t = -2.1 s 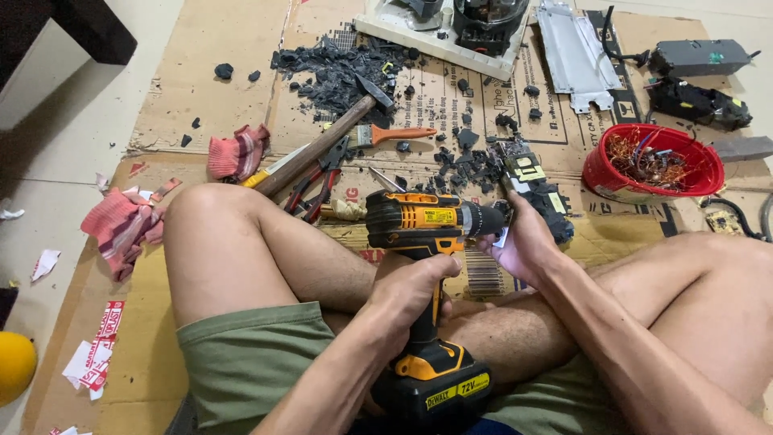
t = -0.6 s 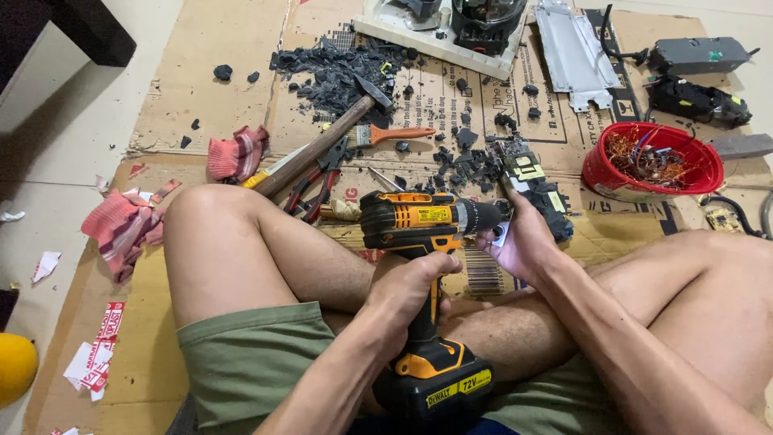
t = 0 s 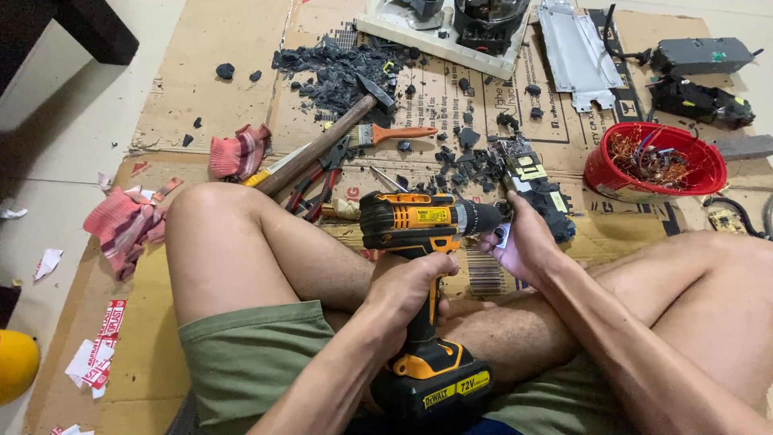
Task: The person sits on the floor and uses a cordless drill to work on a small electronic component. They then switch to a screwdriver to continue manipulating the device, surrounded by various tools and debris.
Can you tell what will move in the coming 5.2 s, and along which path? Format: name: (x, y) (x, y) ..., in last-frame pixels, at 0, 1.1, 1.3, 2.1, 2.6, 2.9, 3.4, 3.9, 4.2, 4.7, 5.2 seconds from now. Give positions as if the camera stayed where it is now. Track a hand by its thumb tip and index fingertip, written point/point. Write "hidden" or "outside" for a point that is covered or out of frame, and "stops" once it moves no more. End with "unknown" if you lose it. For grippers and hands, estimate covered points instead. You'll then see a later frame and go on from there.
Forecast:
orange and black cordless drill: (420, 284) (391, 280) (393, 282) (395, 281) (396, 284) stops
small metal electronic component: (502, 228) (495, 222) (493, 217) (496, 216) (508, 223) (510, 223) (514, 225) (513, 226) (512, 228) (485, 236) (488, 235)
left hand: (459, 266)/(444, 273) (414, 254)/(421, 260) (419, 250)/(418, 262) (416, 253)/(427, 259) (420, 248)/(425, 263) (420, 245)/(425, 264) (416, 253)/(426, 266) (421, 243)/(418, 263) (423, 249)/(416, 263) (419, 263)/(426, 272) (416, 262)/(426, 272)
right hand: (510, 192)/(499, 204) (508, 204)/(487, 210) (504, 201)/(495, 209) (506, 195)/(487, 203) (522, 204)/(496, 206) (522, 204)/(495, 206) (526, 208)/(500, 215) (525, 205)/(499, 212) (526, 206)/(498, 214) (494, 206)/(472, 228) (501, 207)/(479, 227)

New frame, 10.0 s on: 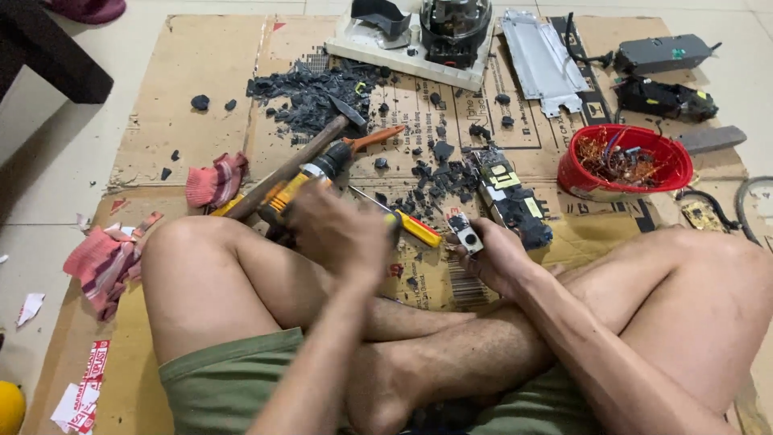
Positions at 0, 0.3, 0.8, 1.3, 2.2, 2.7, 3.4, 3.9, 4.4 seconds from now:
small metal electronic component: (464, 232) (483, 231) (465, 224) (449, 224) stops
yellow and red screwdriver: (399, 217) (394, 210) (370, 180) (411, 263) (410, 266) (413, 284) (414, 287) stops
left hand: (365, 204)/(329, 184) (443, 209)/(424, 204) (384, 183)/(370, 171) (411, 278)/(407, 268) (411, 284)/(408, 274) (431, 294)/(407, 285) (406, 273)/(423, 299) (416, 284)/(410, 298) (426, 290)/(409, 297)
right hand: (469, 220)/(464, 228) (479, 223)/(477, 225) (463, 226)/(461, 217) (453, 227)/(447, 219) (454, 230)/(449, 219) (455, 235)/(444, 224) stops

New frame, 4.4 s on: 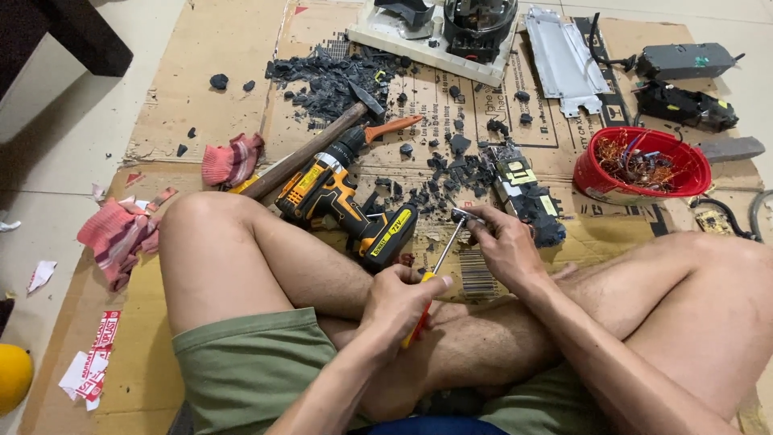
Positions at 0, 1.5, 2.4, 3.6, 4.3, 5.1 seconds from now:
small metal electronic component: (464, 216) (464, 217) (463, 216) (460, 218) (483, 230) (465, 228)
yellow and red screwdriver: (430, 278) (430, 279) (419, 265) (417, 277) (429, 243) (415, 268)
left hand: (446, 276)/(426, 284) (434, 285)/(425, 270) (417, 285)/(422, 268) (415, 299)/(416, 274) (442, 263)/(437, 243) (422, 285)/(422, 264)
right hand: (472, 230)/(460, 217) (473, 227)/(464, 211) (471, 228)/(460, 215) (470, 229)/(459, 214) (480, 225)/(486, 216) (479, 235)/(464, 224)

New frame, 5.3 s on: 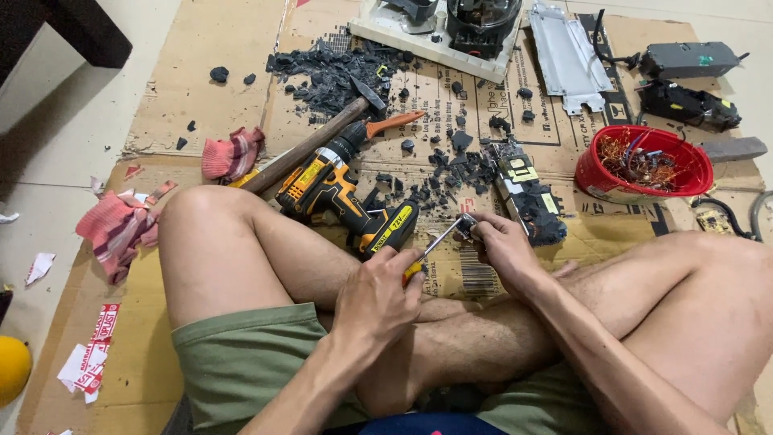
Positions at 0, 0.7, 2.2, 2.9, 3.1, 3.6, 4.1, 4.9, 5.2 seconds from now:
yellow and red screwdriver: (417, 263) (416, 264) (407, 277) (417, 281) (418, 286) (413, 284) (418, 283) (417, 272) (418, 273)
left hand: (424, 283)/(424, 261) (421, 283)/(424, 265) (414, 274)/(406, 289) (433, 292)/(406, 294) (413, 272)/(423, 300) (406, 266)/(420, 298) (419, 261)/(411, 286) (411, 264)/(417, 291) (421, 269)/(415, 291)

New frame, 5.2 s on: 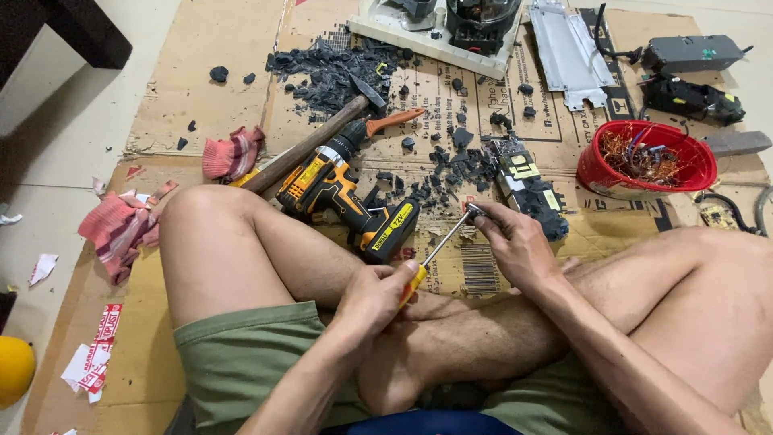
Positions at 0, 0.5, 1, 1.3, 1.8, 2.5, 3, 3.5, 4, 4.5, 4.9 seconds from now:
yellow and red screwdriver: (420, 271) (422, 271) (424, 270) (424, 270) (428, 269) (426, 271) (426, 247) (428, 256) (427, 254) (413, 245) (429, 265)
left hand: (423, 267)/(417, 289) (409, 257)/(429, 284) (412, 252)/(427, 284) (428, 261)/(423, 275) (426, 258)/(422, 275) (426, 245)/(440, 282) (433, 263)/(424, 248) (434, 251)/(428, 266) (423, 241)/(431, 261) (420, 264)/(403, 253) (429, 253)/(437, 278)

